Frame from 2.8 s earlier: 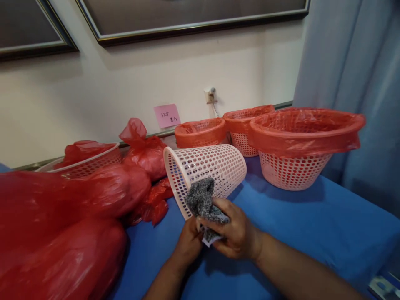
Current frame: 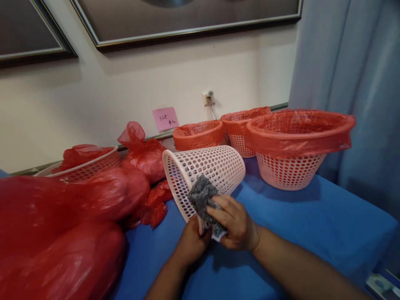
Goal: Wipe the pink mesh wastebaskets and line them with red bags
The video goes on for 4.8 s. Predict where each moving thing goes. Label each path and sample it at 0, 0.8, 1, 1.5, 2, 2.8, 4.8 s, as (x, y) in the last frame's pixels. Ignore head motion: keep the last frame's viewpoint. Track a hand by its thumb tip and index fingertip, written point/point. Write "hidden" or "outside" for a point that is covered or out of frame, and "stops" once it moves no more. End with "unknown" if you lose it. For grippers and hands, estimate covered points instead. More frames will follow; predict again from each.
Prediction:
pink mesh wastebasket: (202, 175) (202, 175) (200, 178) (200, 176) (196, 181) (199, 177) (196, 184)
gray cleaning cloth: (206, 202) (207, 200) (232, 172) (202, 209) (231, 176) (211, 201) (243, 179)
left hand: (215, 228)/(218, 217) (214, 226)/(221, 216) (210, 225)/(219, 210) (211, 226)/(212, 213) (208, 229)/(215, 208) (216, 231)/(222, 213) (214, 232)/(215, 211)
right hand: (215, 232)/(204, 210) (214, 228)/(202, 211) (235, 188)/(232, 171) (214, 238)/(198, 224) (234, 188)/(231, 172) (222, 224)/(210, 205) (241, 177)/(241, 169)

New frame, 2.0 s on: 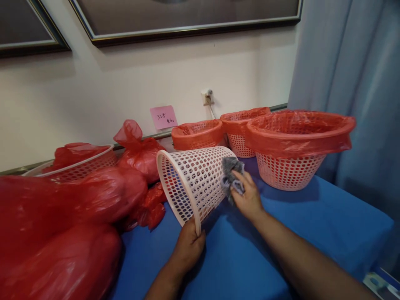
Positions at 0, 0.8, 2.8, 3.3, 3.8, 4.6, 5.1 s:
gray cleaning cloth: (232, 176) (213, 201) (244, 179) (236, 176) (212, 209) (214, 198) (244, 177)
left hand: (208, 230)/(216, 209) (217, 232)/(223, 214) (215, 233)/(216, 212) (211, 231)/(217, 211) (214, 232)/(221, 216) (212, 225)/(215, 214) (209, 223)/(212, 209)
right hand: (234, 188)/(232, 171) (224, 225)/(212, 206) (242, 177)/(241, 169) (236, 188)/(236, 174) (223, 232)/(212, 214) (230, 208)/(227, 182) (247, 175)/(248, 165)

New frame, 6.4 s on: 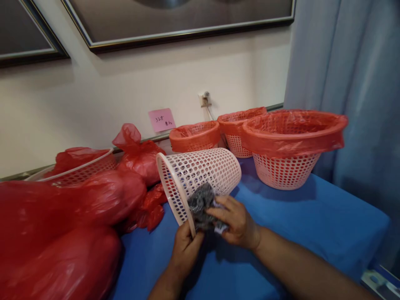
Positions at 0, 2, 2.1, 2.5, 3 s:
pink mesh wastebasket: (197, 178) (192, 182) (192, 182) (192, 187) (193, 183)
gray cleaning cloth: (204, 208) (212, 199) (208, 213) (242, 180) (208, 214)
left hand: (205, 226)/(208, 216) (213, 238)/(217, 215) (212, 234)/(212, 212) (208, 238)/(208, 215) (215, 238)/(213, 221)
right hand: (217, 222)/(208, 206) (222, 214)/(212, 202) (218, 235)/(203, 226) (239, 177)/(239, 170) (217, 240)/(203, 230)

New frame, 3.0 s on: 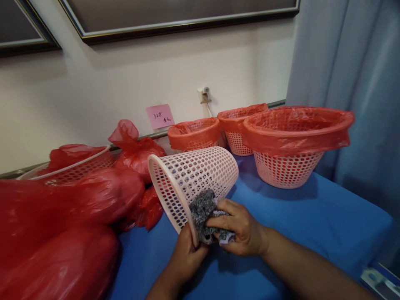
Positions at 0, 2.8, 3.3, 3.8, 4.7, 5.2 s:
pink mesh wastebasket: (191, 182) (190, 189) hidden hidden (172, 179) (172, 178)
gray cleaning cloth: (207, 215) (238, 176) (224, 183) (233, 208) (221, 237) (236, 201)
left hand: (214, 239)/(212, 221) (208, 245)/(211, 224) unknown
right hand: (217, 242)/(202, 232) (238, 186)/(234, 171) (235, 208)/(226, 194) (232, 202)/(227, 193) (229, 238)/(216, 224) (238, 196)/(235, 186)

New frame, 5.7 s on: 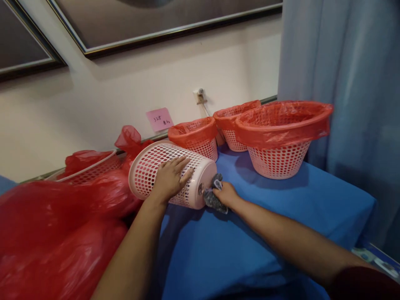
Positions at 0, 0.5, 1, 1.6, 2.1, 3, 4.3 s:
gray cleaning cloth: (215, 195) (212, 208) (212, 217) (207, 209) (207, 214) (214, 177) (212, 198)
right hand: (213, 189)/(213, 184) (213, 198)/(211, 197) (211, 207)/(209, 204) (214, 215)/(207, 210) (211, 215)/(207, 208) (214, 184)/(213, 170) (215, 198)/(211, 193)

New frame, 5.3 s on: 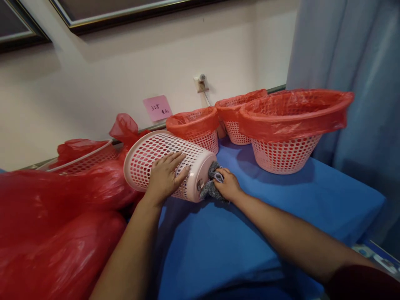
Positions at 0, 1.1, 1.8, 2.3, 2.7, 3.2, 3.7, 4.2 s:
gray cleaning cloth: (212, 184) (204, 184) (210, 195) (216, 178) (216, 189) (215, 173) (208, 203) (210, 183)
right hand: (215, 184)/(210, 177) (210, 192)/(201, 180) (214, 195)/(210, 191) (217, 176)/(213, 170) (215, 182)/(212, 175) (215, 178)/(211, 165) (212, 201)/(207, 196) (214, 184)/(209, 173)

